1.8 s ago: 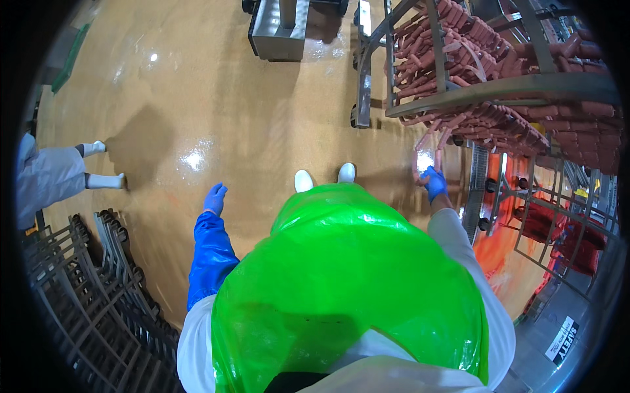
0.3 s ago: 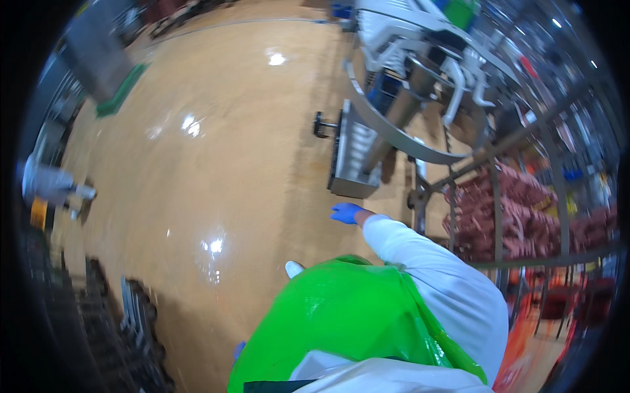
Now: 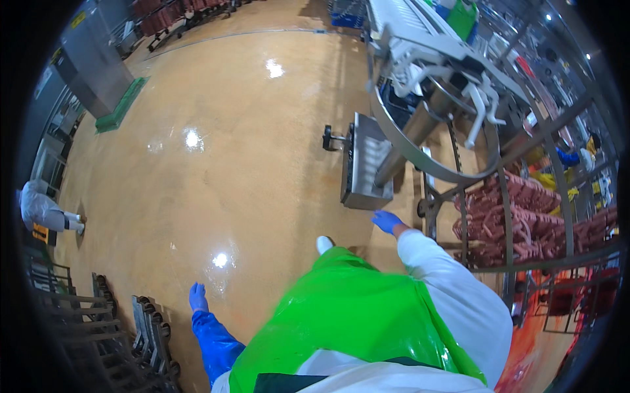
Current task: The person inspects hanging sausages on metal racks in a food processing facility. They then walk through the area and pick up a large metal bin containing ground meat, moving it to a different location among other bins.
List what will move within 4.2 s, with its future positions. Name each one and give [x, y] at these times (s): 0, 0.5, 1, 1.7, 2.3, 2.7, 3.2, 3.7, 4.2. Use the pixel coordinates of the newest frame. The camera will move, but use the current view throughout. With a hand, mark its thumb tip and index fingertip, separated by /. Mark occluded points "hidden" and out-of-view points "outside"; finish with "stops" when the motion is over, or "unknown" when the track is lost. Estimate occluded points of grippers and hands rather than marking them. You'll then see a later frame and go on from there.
left hand: [201, 287]/[201, 285] [216, 235]/[213, 233] [205, 271]/[206, 275] [158, 139]/[158, 142] [146, 153]/[147, 158] [143, 93]/[143, 96] [130, 117]/[131, 124] [191, 83]/[197, 85] [200, 71]/[203, 76]
right hand: [370, 220]/[372, 214] [363, 208]/[369, 214] [275, 137]/[281, 136] [269, 110]/[276, 114] [199, 70]/[204, 72] [219, 69]/[221, 70] [158, 80]/[159, 82] [149, 84]/[149, 87] [148, 83]/[148, 85]

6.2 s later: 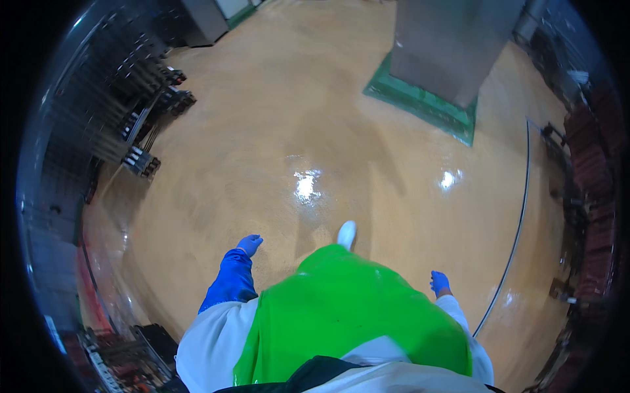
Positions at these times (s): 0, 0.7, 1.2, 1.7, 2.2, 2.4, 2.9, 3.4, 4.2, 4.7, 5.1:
left hand: [262, 240]/[259, 236] [438, 93]/[437, 94] [444, 115]/[440, 112] [474, 98]/[471, 98] [511, 95]/[507, 94] [511, 93]/[507, 93] [510, 81]/[507, 81] [517, 68]/[514, 68] [516, 54]/[514, 54] [538, 57]/[536, 57] [538, 58]/[536, 58]
right hand: [431, 270]/[430, 271] [462, 267]/[459, 275] [525, 230]/[521, 238] [524, 207]/[521, 216] [546, 210]/[543, 214] [565, 174]/[565, 176] [553, 113]/[553, 116] [563, 148]/[561, 152] [572, 117]/[571, 120] [566, 121]/[565, 122] [559, 109]/[558, 113]

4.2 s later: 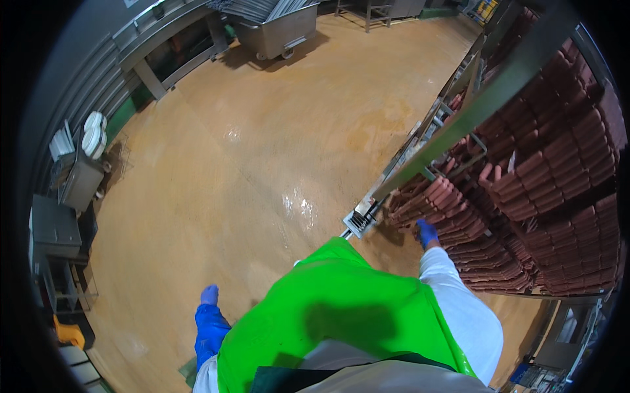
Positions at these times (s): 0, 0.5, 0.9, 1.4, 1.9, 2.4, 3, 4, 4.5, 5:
left hand: [219, 287]/[219, 289] [225, 157]/[222, 158] [224, 135]/[221, 142] [320, 60]/[319, 61] [316, 46]/[313, 49] [353, 31]/[350, 33] [391, 26]/[388, 27] [433, 20]/[431, 21] [421, 15]/[419, 15] [454, 16]/[452, 16]
right hand: [420, 219]/[419, 220] [408, 224]/[406, 228] [375, 213]/[376, 218] [378, 150]/[379, 160] [419, 89]/[422, 97] [427, 79]/[429, 87] [451, 72]/[451, 79] [468, 67]/[468, 72] [472, 35]/[473, 38] [478, 58]/[477, 60]

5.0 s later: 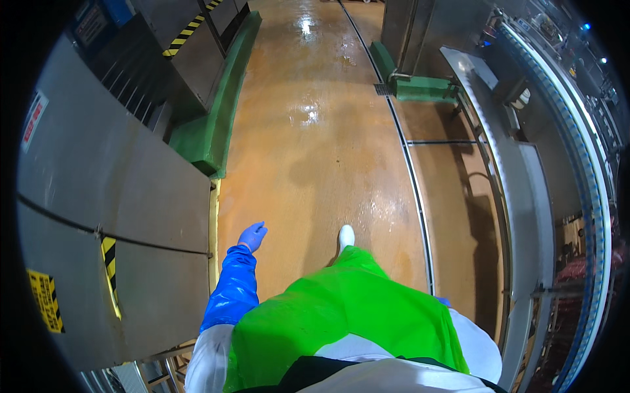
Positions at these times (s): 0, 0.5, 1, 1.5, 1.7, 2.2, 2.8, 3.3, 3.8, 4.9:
left hand: [265, 230]/[263, 225] [232, 216]/[235, 222] [265, 76]/[262, 79] [263, 81]/[261, 84] [262, 79]/[261, 82] [296, 13]/[294, 16] [287, 23]/[286, 26] outside outside outside
right hand: [430, 297]/[430, 305] [376, 112]/[380, 112] [404, 134]/[407, 142] [360, 38]/[364, 42] [349, 29]/[353, 31] [377, 53]/[380, 56] [357, 4]/[360, 7] [375, 22]/[377, 25] [389, 2]/[392, 5] [435, 6]/[435, 9]

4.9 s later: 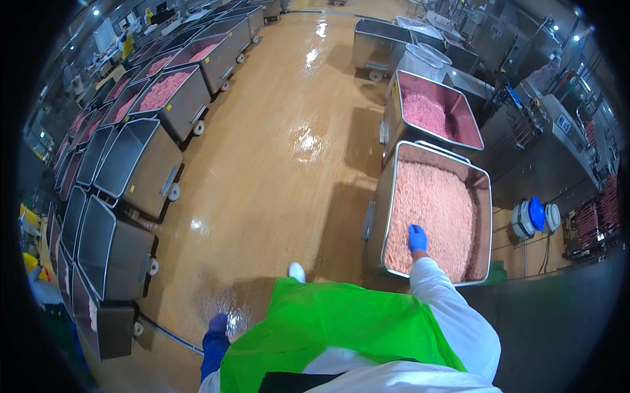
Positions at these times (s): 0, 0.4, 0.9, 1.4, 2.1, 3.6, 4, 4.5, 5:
empty stainless steel wheeled bin: [380, 46] [380, 46] [380, 46] [380, 46] [380, 46] [377, 43] [373, 42] [348, 43] [326, 38]
left hand: [227, 318]/[225, 316] [206, 256]/[206, 258] [233, 131]/[232, 132] [211, 135]/[209, 137] [259, 55]/[257, 57] [274, 23]/[272, 24] [312, 2]/[313, 3] [315, 8]/[317, 10] [329, 14]/[331, 16]
right hand: [410, 227]/[410, 227] [342, 195]/[348, 196] [380, 159]/[382, 164] [308, 72]/[312, 75] [337, 74]/[339, 81] [355, 27]/[356, 28] [348, 29]/[349, 30] [318, 34]/[319, 35] [312, 25]/[315, 29]

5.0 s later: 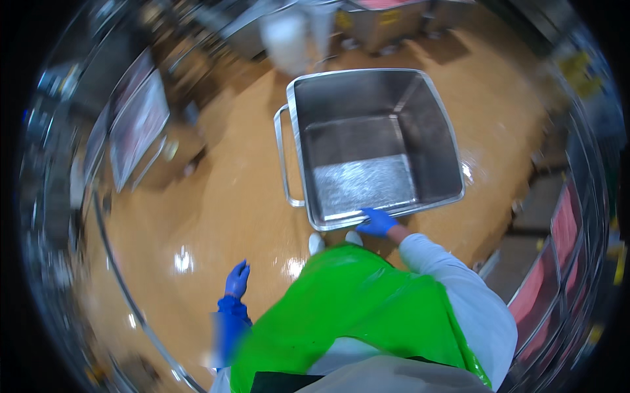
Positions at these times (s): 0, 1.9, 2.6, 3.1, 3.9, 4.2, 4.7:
empty stainless steel wheeled bin: [372, 148] [472, 77] [502, 67] [517, 69] [535, 72] [539, 73] [546, 74]
left hand: [248, 269]/[244, 262] [446, 68]/[452, 65] [484, 51]/[487, 50] [503, 50]/[505, 50] [526, 56]/[526, 56] [531, 58]/[531, 58] [539, 60]/[540, 61]
right hand: [359, 229]/[362, 208] [484, 109]/[486, 112] [508, 82]/[510, 89] [522, 78]/[524, 84] [540, 80]/[541, 85] [546, 80]/[546, 85] [551, 80]/[551, 85]

